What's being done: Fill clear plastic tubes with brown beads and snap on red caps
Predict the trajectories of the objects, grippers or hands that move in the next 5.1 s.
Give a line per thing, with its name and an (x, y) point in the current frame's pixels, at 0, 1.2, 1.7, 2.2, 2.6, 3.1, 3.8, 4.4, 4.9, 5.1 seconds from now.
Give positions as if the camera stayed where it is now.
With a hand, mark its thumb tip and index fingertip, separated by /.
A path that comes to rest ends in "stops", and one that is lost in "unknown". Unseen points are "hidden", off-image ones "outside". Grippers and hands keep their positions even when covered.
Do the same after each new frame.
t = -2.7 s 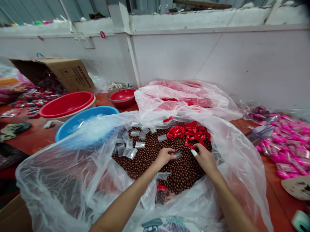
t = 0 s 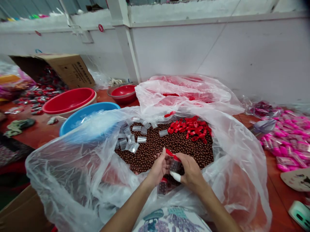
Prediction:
clear plastic tube: (175, 166) (164, 188) (166, 187) (166, 187) (166, 187) (166, 187) hidden hidden hidden hidden
red cap: (172, 155) (162, 180) (166, 181) stops
clear plastic tube: (163, 133) (163, 133) (159, 139) (169, 147) (179, 145) (178, 146) (173, 153) (176, 161) stops
red cap: hidden hidden (195, 134) (198, 151) (196, 164) (194, 161) (187, 148) (176, 151) stops
left hand: (165, 149)/(176, 157) (164, 139)/(165, 135) (161, 143)/(162, 137) (171, 148)/(170, 145) (182, 148)/(179, 144) (180, 151)/(179, 144) (172, 156)/(175, 150) (179, 165)/(181, 157) (177, 161)/(177, 156) (176, 162)/(177, 157)
right hand: (178, 170)/(176, 155) (163, 207)/(160, 178) (201, 144)/(193, 135) (198, 154)/(197, 145) (202, 171)/(195, 163) (200, 166)/(193, 157) (191, 156)/(188, 147) (182, 158)/(179, 151) (178, 167)/(178, 149) (177, 168)/(178, 148)

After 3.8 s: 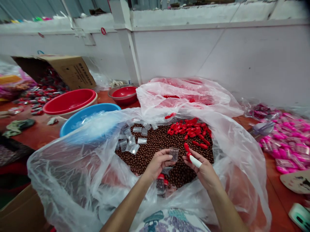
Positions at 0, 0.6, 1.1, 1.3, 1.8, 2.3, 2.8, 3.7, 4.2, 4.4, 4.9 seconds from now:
clear plastic tube: (173, 155) (177, 162) (177, 163) (178, 163) (178, 164) (177, 162) (171, 159) (174, 164) (168, 170) (169, 173) (167, 178)
red cap: (187, 150) (177, 153) (174, 153) (175, 154) (176, 154) (175, 151) (168, 148) (172, 155) (169, 161) (170, 164) (169, 168)
left hand: (173, 157)/(175, 152) (180, 166)/(181, 159) (177, 163)/(178, 158) (177, 163)/(177, 158) (177, 164)/(177, 159) (177, 161)/(178, 157) (169, 158)/(170, 153) (174, 164)/(174, 159) (167, 153)/(174, 157) (169, 156)/(176, 162) (168, 159)/(175, 160)
right hand: (192, 157)/(189, 149) (183, 160)/(179, 153) (179, 168)/(178, 150) (177, 170)/(179, 150) (185, 157)/(181, 150) (184, 157)/(180, 149) (195, 162)/(185, 155) (181, 167)/(176, 152) (176, 175)/(176, 156) (175, 177)/(173, 157) (172, 185)/(169, 165)

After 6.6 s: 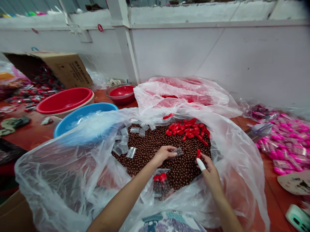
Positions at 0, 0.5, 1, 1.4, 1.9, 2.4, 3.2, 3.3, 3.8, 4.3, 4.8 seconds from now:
clear plastic tube: (178, 152) (174, 158) (174, 162) (175, 165) (176, 165) (175, 164) (172, 167) (172, 169) (172, 178) (168, 181) (167, 185)
red cap: (199, 154) (191, 152) (184, 149) (182, 152) (185, 152) (178, 153) (172, 157) (170, 159) (168, 165) (169, 171) (168, 175)
left hand: (178, 155)/(177, 149) (175, 163)/(176, 154) (175, 167)/(176, 157) (173, 169)/(176, 160) (174, 172)/(176, 161) (175, 170)/(176, 160) (177, 172)/(178, 162) (177, 172)/(177, 162) (161, 158)/(177, 168) (168, 164)/(175, 173) (166, 169)/(171, 170)
right hand: (199, 161)/(198, 153) (191, 160)/(191, 151) (186, 157)/(183, 148) (185, 158)/(181, 150) (187, 159)/(184, 150) (183, 161)/(181, 153) (182, 165)/(178, 157) (178, 169)/(175, 157) (173, 184)/(172, 166) (171, 184)/(171, 165) (169, 186)/(167, 170)

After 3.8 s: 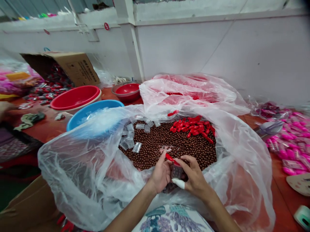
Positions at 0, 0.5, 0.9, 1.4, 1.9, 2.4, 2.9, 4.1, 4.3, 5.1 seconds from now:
clear plastic tube: (176, 171) (172, 175) (171, 178) (171, 179) (171, 179) (171, 179) (171, 179) hidden hidden hidden
red cap: (172, 160) (174, 165) (172, 169) (168, 170) stops
clear plastic tube: (137, 148) (137, 148) (137, 148) (145, 147) (152, 146) (166, 142) (173, 141) (180, 148) (182, 148) (185, 152)
red cap: hidden hidden hidden hidden (192, 140) (196, 155) (195, 154) (196, 150) (196, 150) (193, 146)
left hand: (166, 152)/(182, 162) (172, 158)/(180, 167) (170, 163)/(176, 164) unknown
right hand: (177, 178)/(177, 160) (175, 177)/(176, 160) (174, 179)/(172, 164) (182, 166)/(175, 156) (197, 141)/(190, 139) (195, 158)/(195, 153) (198, 158)/(195, 150) (198, 155)/(197, 148) (198, 155)/(197, 148) (195, 152)/(193, 143)

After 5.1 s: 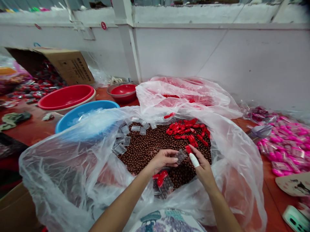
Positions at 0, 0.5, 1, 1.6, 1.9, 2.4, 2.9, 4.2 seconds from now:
clear plastic tube: (181, 156) (182, 159) (180, 160) (175, 167) (174, 170) (166, 169) (170, 173) (173, 180)
red cap: (188, 150) (187, 152) (183, 152) (177, 158) (175, 161) (171, 160) (173, 165) (175, 171)
left hand: (178, 161)/(180, 154) (180, 168)/(181, 156) (181, 168)/(181, 156) (169, 152)/(180, 162) (173, 156)/(180, 158) (163, 152)/(174, 156) (171, 156)/(179, 166) (175, 164)/(181, 165)
right hand: (191, 156)/(188, 146) (191, 158)/(188, 148) (183, 169)/(183, 150) (177, 172)/(176, 156) (174, 176)/(173, 158) (193, 163)/(183, 158) (174, 174)/(169, 162) (172, 182)/(172, 167)

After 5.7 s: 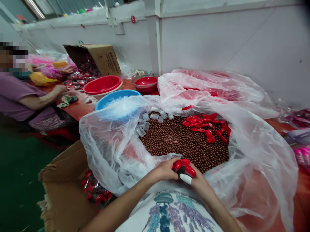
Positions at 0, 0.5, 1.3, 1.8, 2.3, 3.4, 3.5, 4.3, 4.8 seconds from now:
bunch of red-capped bead tubes: (184, 169) (169, 159) (69, 201) hidden hidden hidden hidden hidden hidden
clear plastic tube: hidden hidden hidden hidden hidden (178, 142) (179, 142) (175, 145) (189, 142)
left hand: (179, 179)/(184, 161) (176, 171)/(171, 147) (59, 205)/(63, 192) unknown
right hand: (182, 175)/(180, 163) (174, 172)/(173, 149) (118, 195)/(102, 175) (164, 170)/(162, 151) (169, 168)/(165, 155) (183, 174)/(173, 174) (184, 162)/(178, 160) (205, 147)/(198, 141) (211, 139)/(205, 133)

